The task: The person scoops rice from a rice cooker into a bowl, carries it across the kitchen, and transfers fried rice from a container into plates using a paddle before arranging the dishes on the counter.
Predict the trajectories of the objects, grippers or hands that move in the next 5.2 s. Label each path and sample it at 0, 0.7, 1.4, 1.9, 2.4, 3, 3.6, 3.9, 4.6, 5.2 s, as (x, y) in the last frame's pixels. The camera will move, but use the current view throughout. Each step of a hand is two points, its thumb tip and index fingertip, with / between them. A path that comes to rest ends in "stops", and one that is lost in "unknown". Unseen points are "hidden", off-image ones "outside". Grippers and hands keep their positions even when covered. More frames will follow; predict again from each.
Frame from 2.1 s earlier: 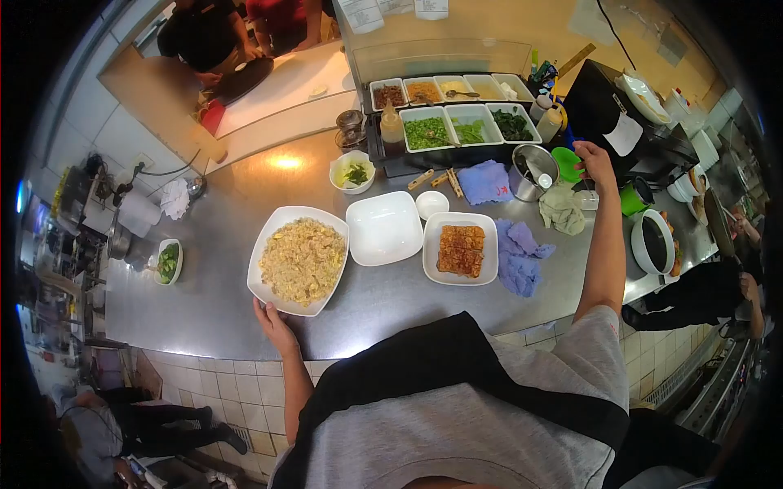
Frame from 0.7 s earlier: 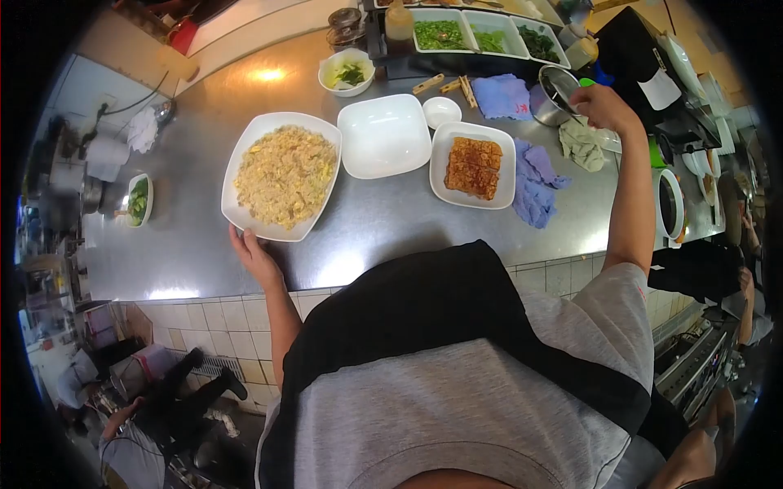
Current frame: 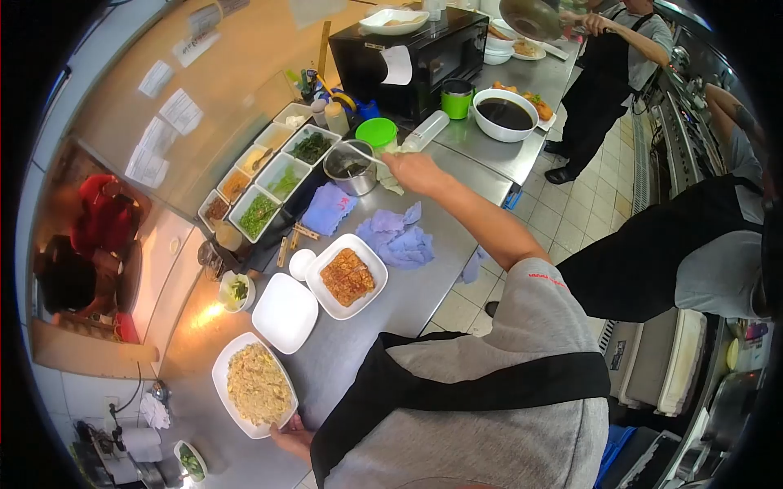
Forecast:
white plastic rice paddle: (365, 154) (253, 439) outside outside outside hidden hidden hidden hidden hidden
left hand: (268, 425)/(272, 415) outside outside outside outside unknown
right hand: (396, 169)/(390, 162) (285, 379)/(281, 395) outside outside outside outside outside outside outside outside

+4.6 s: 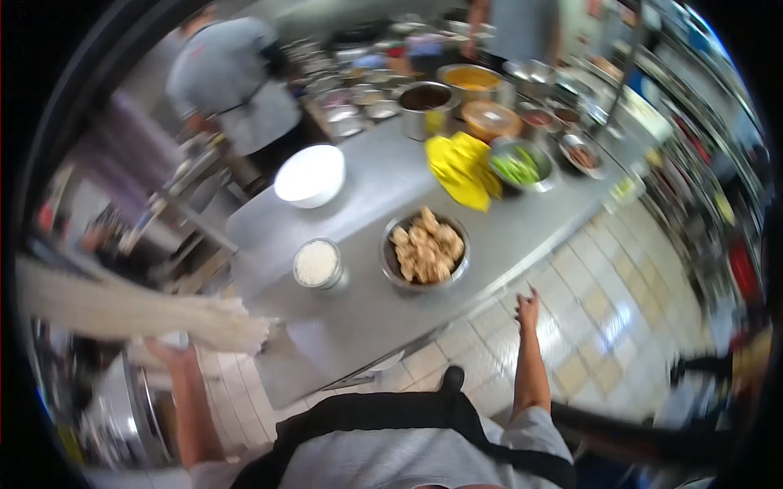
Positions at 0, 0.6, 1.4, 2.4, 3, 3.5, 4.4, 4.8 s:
white plastic rice paddle: (169, 340) (150, 345) (154, 341) (150, 418) (118, 399) (98, 348) (84, 367) (84, 385)
small white square bowl: hidden hidden hidden (184, 404) (116, 363) (97, 333) (81, 336) (80, 354)
left hand: (144, 324)/(152, 306) (141, 332)/(142, 315) (149, 329)/(148, 306) (150, 415)/(157, 410) (116, 393)/(116, 384) (96, 343)/(98, 339) (82, 362)/(84, 360) (82, 380)/(85, 380)
right hand: (518, 295)/(531, 288) (508, 268)/(514, 261) (434, 324)/(429, 315) (204, 396)/(202, 386) (126, 352)/(127, 350) (105, 323)/(106, 324) (85, 326)/(81, 328) (82, 345)/(80, 347)

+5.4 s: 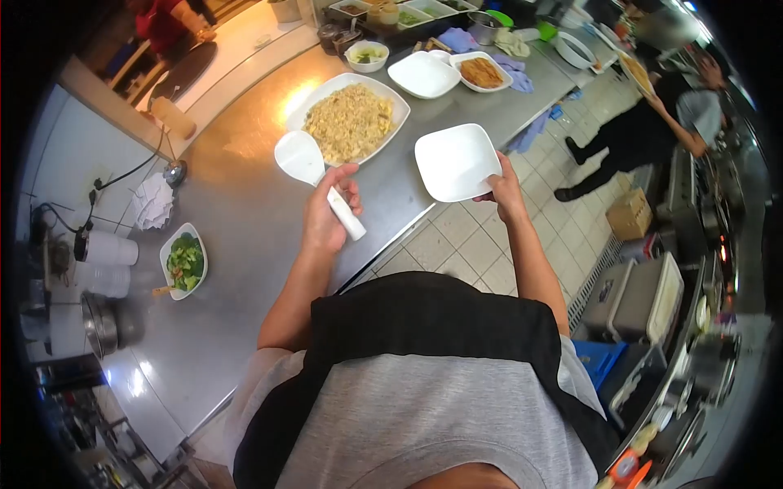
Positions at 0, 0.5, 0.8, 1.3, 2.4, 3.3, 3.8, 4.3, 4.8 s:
white plastic rice paddle: (313, 175) (396, 106) (420, 69) (476, 89) (431, 54) (417, 63) (423, 73) (431, 84) (440, 85)
large white serving dish of fried rice: (349, 120) (349, 120) (349, 120) (344, 125) (389, 84) (385, 83) (376, 79) (376, 80) (369, 80)
small white square bowl: (458, 163) (457, 114) (441, 125) stops
left hand: (334, 171)/(354, 168) (406, 97)/(415, 92) (429, 88)/(405, 84) (302, 139)/(306, 147) (355, 118)/(351, 109) (350, 112)/(349, 103) (342, 109)/(340, 101) stops
right hand: (488, 177)/(491, 152) (480, 105)/(466, 90) (464, 111)/(452, 108) (492, 117)/(491, 116) (469, 56)/(452, 50) (453, 53)/(434, 51) (451, 74)/(438, 70) (460, 89)/(448, 84) (477, 83)/(462, 79)

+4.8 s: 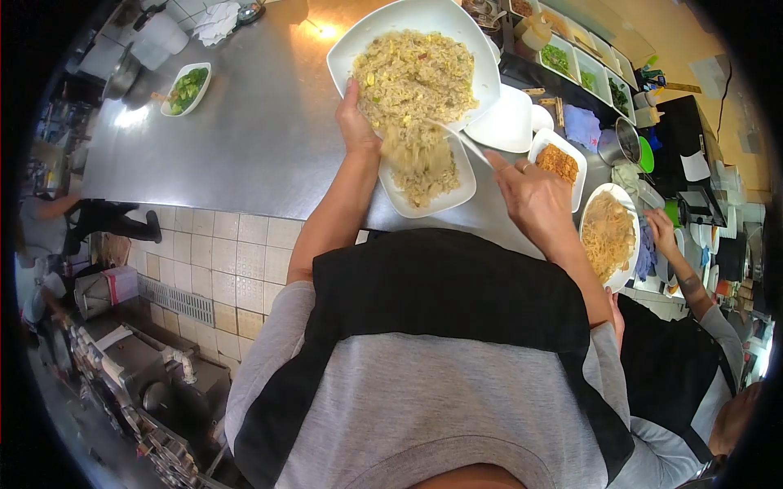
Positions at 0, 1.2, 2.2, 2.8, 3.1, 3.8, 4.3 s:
white plastic rice paddle: (458, 137) (460, 103) (453, 147) (420, 107) (431, 123) (420, 155) (460, 137)
large white serving dish of fried rice: (414, 70) (408, 70) (414, 67) (420, 66) (427, 65) (399, 58) (418, 49)
left hand: (351, 82)/(371, 72) (346, 84)/(364, 70) (353, 78)/(370, 69) (357, 75)/(375, 65) (363, 74)/(376, 66) (337, 64)/(354, 54) (354, 53)/(373, 44)
right hand: (501, 175)/(489, 154) (513, 134)/(497, 116) (511, 176)/(485, 156) (487, 130)/(450, 107) (488, 137)/(458, 121) (486, 167)/(448, 152) (525, 171)/(492, 149)

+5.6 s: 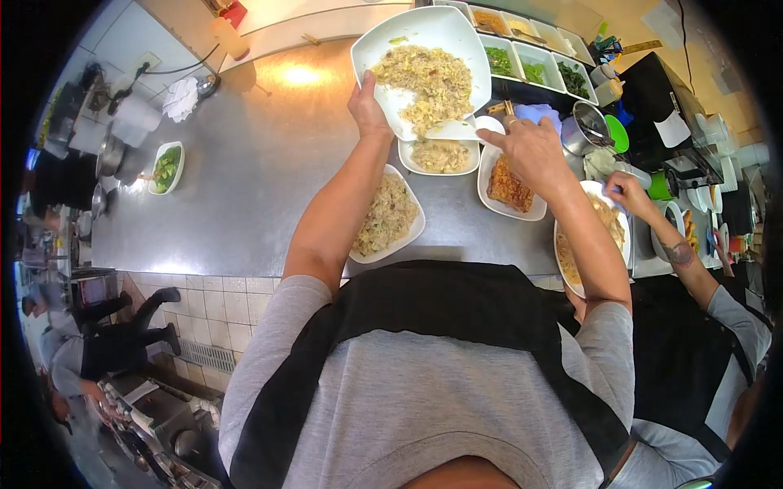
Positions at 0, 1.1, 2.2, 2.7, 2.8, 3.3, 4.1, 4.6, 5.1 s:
white plastic rice paddle: (456, 132) (466, 113) (440, 116) (463, 105) (472, 86) (468, 109) (475, 92) (444, 101) (453, 117)
large white serving dish of fried rice: (421, 71) (420, 65) (419, 59) (415, 55) (419, 57) (433, 62) (427, 55) (436, 59) (423, 52)
left hand: (370, 74)/(380, 68) (367, 66)/(376, 60) (366, 61)/(375, 54) (361, 59)/(371, 53) (364, 58)/(374, 52) (377, 60)/(386, 55) (368, 52)/(378, 46) (380, 56)/(390, 52) (369, 50)/(378, 46)
right hand: (514, 143)/(482, 131) (512, 132)/(492, 116) (494, 128)/(464, 114) (520, 129)/(492, 110) (528, 117)/(500, 96) (512, 130)/(492, 113) (522, 117)/(504, 100) (499, 119)/(473, 103) (510, 137)/(480, 119)

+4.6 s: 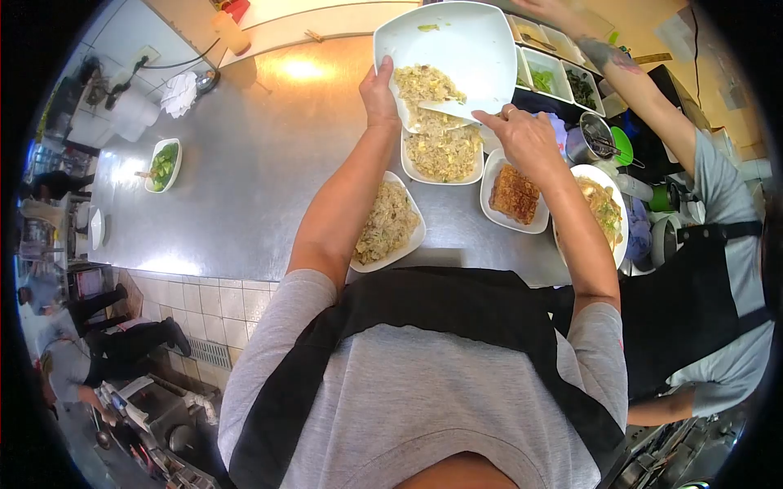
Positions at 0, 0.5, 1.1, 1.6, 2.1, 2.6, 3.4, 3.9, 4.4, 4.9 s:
white plastic rice paddle: (451, 110) (459, 126) (475, 133) (460, 140) (383, 206) (388, 221) (385, 235) (351, 217) (386, 236) (440, 137)
large white serving dish of fried rice: (444, 65) (431, 57) (377, 54) (305, 154) (343, 162) (329, 148) (285, 138) (333, 142) (328, 129) (408, 80)
left hand: (386, 59)/(396, 55) (375, 53)/(384, 48) (313, 66)/(331, 51) (238, 176)/(258, 149) (277, 191)/(292, 166) (269, 179)/(281, 159) (237, 182)/(251, 157) (270, 174)/(283, 148) (270, 161)/(285, 138) (339, 95)/(354, 77)
right hand: (507, 132)/(481, 113) (517, 151)/(487, 130) (510, 168)/(493, 143) (507, 184)/(481, 155) (439, 213)/(411, 203) (449, 231)/(420, 219) (444, 262)/(414, 247) (413, 231)/(379, 218) (446, 255)/(413, 242) (478, 181)/(464, 151)

